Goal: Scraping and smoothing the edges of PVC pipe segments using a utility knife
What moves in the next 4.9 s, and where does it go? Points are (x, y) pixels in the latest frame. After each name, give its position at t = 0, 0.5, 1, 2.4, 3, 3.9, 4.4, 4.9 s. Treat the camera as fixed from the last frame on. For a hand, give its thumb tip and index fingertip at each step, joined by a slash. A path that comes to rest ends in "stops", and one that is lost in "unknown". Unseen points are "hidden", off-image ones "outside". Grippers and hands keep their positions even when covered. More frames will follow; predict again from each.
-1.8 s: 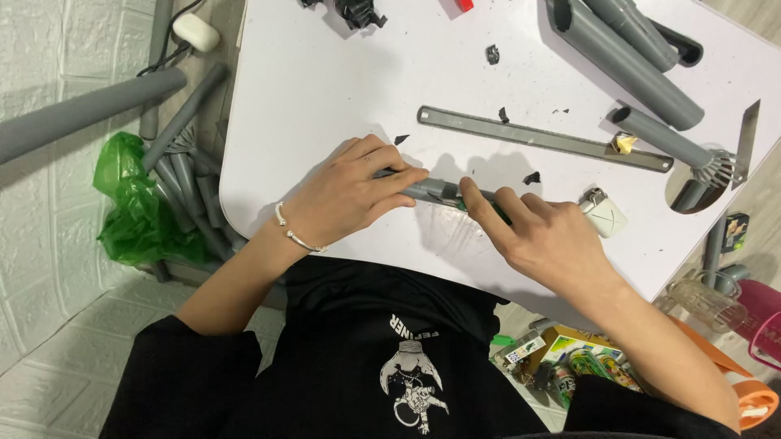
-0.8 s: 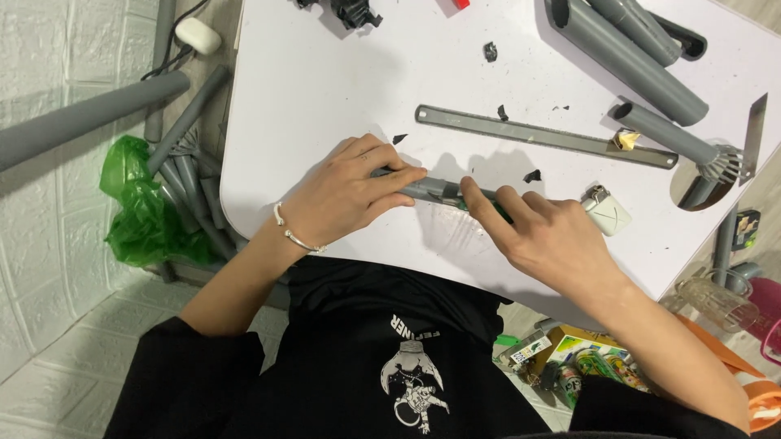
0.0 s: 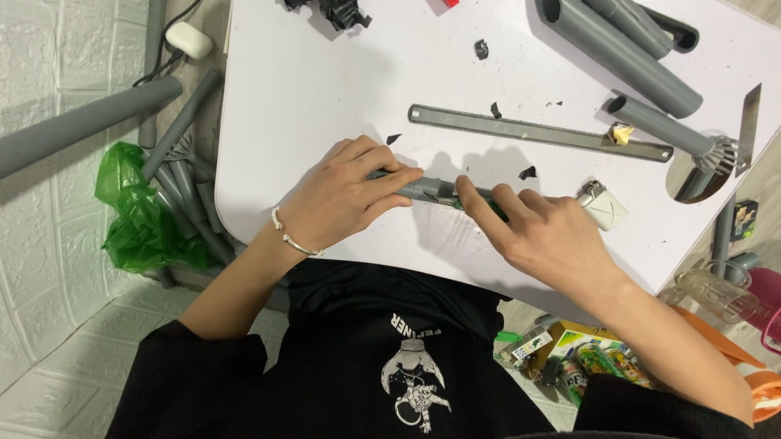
grey PVC pipe with a lengthwise slit: (425, 189) (425, 189) (428, 189) (428, 190) (429, 190) (429, 188) (443, 193) (452, 192)
green utility knife: (487, 205) (491, 205) (494, 206) (495, 208) (491, 208) (491, 206) (548, 206) (539, 247)
left hand: (410, 201)/(417, 176) (410, 200)/(416, 175) (410, 202)/(416, 176) (412, 203)/(416, 177) (413, 203)/(417, 177) (414, 202)/(418, 176) (413, 203)/(417, 178) (434, 206)/(428, 177)
right hand: (500, 205)/(465, 184) (506, 204)/(467, 183) (511, 204)/(472, 183) (501, 208)/(475, 187) (496, 209)/(465, 186) (502, 204)/(468, 183) (542, 211)/(533, 176) (528, 252)/(534, 216)

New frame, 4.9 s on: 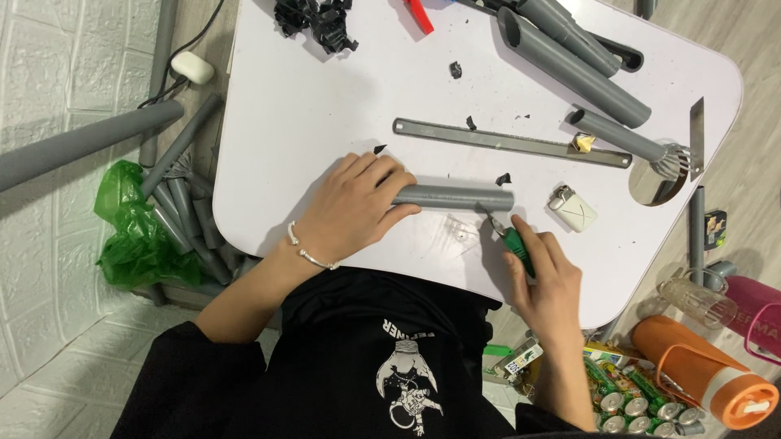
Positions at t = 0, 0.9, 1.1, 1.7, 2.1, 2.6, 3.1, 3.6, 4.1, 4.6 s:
grey PVC pipe with a lengthwise slit: (434, 196) (518, 162) (523, 166) (529, 175) (534, 174) (529, 188) (535, 174) (540, 182) (546, 189) (498, 149)
green utility knife: (517, 248) (533, 270) (527, 274) (511, 268) (502, 269) (506, 263) (548, 273) (535, 255) (527, 247) (511, 255)
left hand: (418, 210)/(412, 183) (477, 266)/(489, 165) (495, 285)/(487, 163) (488, 278)/(482, 172) (480, 259)/(486, 177) (489, 257)/(481, 186) (476, 254)/(480, 172) (464, 250)/(489, 181) (468, 252)/(496, 187) (471, 252)/(468, 152)
right hand: (507, 253)/(512, 220) (516, 286)/(538, 229) (514, 288)/(530, 246) (497, 278)/(527, 232) (488, 276)/(522, 240) (491, 270)/(530, 238) (503, 254)/(520, 242) (485, 227)/(497, 228) (491, 228)/(500, 238) (486, 260)/(505, 213)

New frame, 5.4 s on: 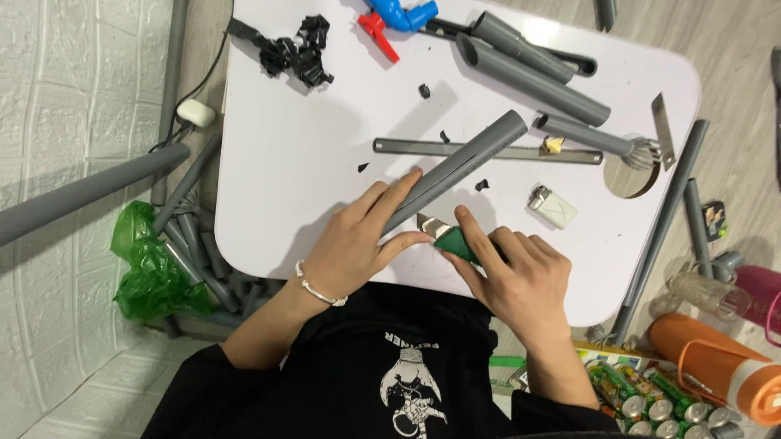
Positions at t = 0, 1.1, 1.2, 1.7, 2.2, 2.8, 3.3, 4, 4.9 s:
grey PVC pipe with a lengthwise slit: (444, 177) (427, 175) stops
green utility knife: (459, 244) (446, 220) (446, 220) (443, 222) (441, 220) (445, 218) (447, 225) (436, 219) (436, 220)
left hand: (429, 238)/(421, 174) (423, 230)/(410, 173) (423, 229)/(411, 172) (418, 232)/(409, 169) (416, 232)/(411, 171) (424, 227)/(410, 173) (419, 234)/(405, 171) (415, 234)/(404, 173) (414, 228)/(408, 172)
right hand: (454, 246)/(457, 212) (442, 235)/(446, 204) (442, 234)/(446, 203) (438, 235)/(440, 207) (439, 232)/(437, 204) (441, 231)/(445, 202) (440, 237)/(441, 205) (433, 230)/(431, 200) (433, 232)/(430, 202)

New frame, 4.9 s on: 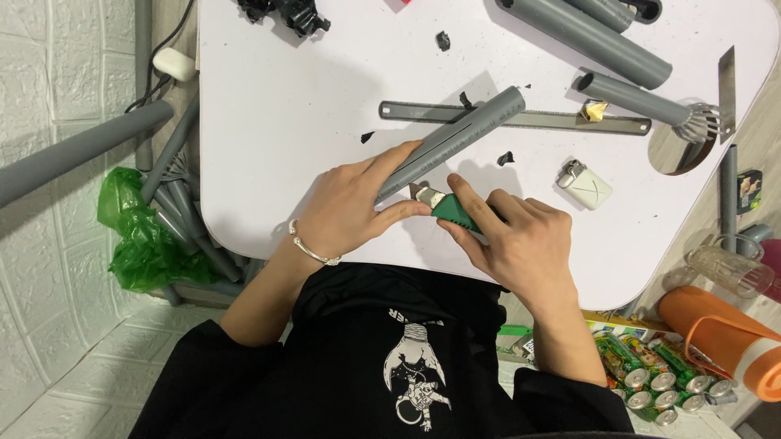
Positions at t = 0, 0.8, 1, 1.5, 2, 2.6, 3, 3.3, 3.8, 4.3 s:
grey PVC pipe with a lengthwise slit: (443, 145) (444, 148) (445, 147) (445, 149) (444, 138) (404, 139) (360, 156) (285, 157) (252, 177) (360, 180)
green utility knife: (458, 213) (463, 215) (461, 216) (464, 214) (482, 219) (482, 182) (489, 185) stops
long hacksaw blade: (522, 118) (522, 118) (522, 118) (522, 118) (522, 118) (522, 118) (510, 121) (519, 129) (521, 135) (544, 196)
left hand: (427, 211)/(421, 144) (435, 215)/(421, 148) (435, 216)/(422, 144) (435, 214)/(420, 154) (442, 218)/(417, 137) (392, 219)/(416, 162) (387, 226)/(390, 167) (338, 199)/(300, 141) (209, 185)/(217, 113) (320, 177)/(304, 139)
right hand: (448, 215)/(447, 180) (456, 217)/(456, 187) (454, 218)/(451, 187) (451, 214)/(457, 182) (462, 221)/(477, 184) (485, 195)/(493, 166) (488, 150)/(477, 124) (491, 140)/(487, 122) (490, 138)/(484, 123) (512, 182)/(480, 140)

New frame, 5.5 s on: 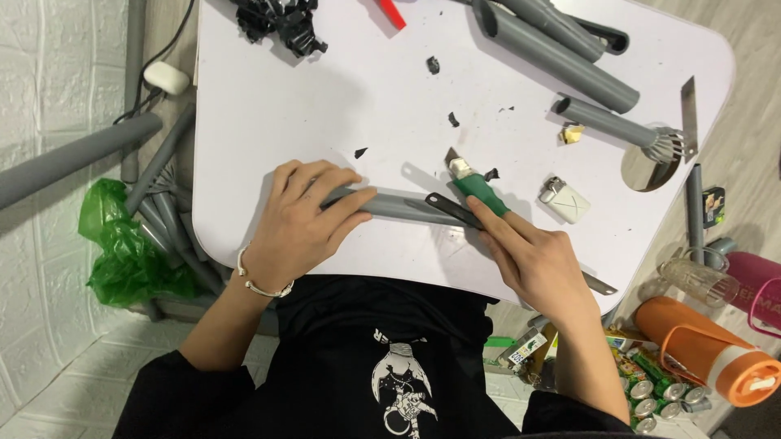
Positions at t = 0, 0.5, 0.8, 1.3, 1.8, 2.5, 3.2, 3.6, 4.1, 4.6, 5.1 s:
long hacksaw blade: (520, 243) (521, 242) (527, 241) (535, 242) (533, 241) (538, 237) (541, 242) (543, 243) stops
right hand: (489, 234)/(467, 205) (505, 230)/(465, 212) (503, 229)/(456, 215) (502, 227)/(454, 213) (496, 226)/(453, 212) (510, 227)/(455, 213) (503, 226)/(448, 214) (495, 229)/(446, 216) (495, 233)/(455, 218) (493, 233)/(456, 216) (511, 231)/(455, 214)

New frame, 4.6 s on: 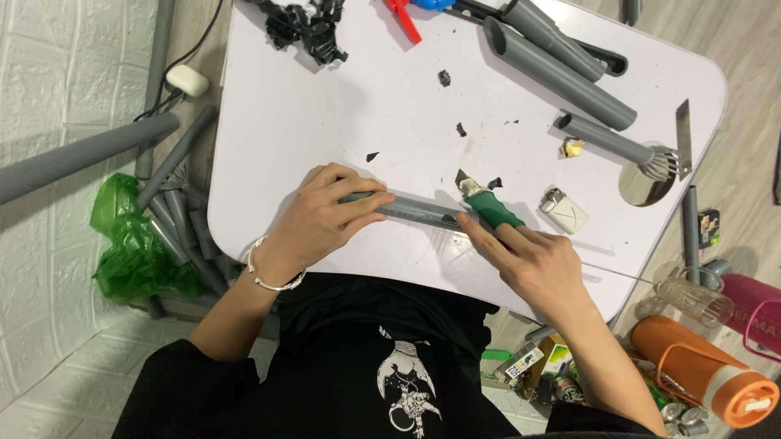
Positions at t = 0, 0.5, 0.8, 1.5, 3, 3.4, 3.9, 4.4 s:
right hand: (497, 239)/(463, 221) (515, 237)/(462, 219) (510, 236)/(461, 222) (506, 238)/(460, 221) (501, 237)/(462, 224) (504, 239)/(463, 223) (495, 245)/(464, 227) (490, 248)/(462, 228)

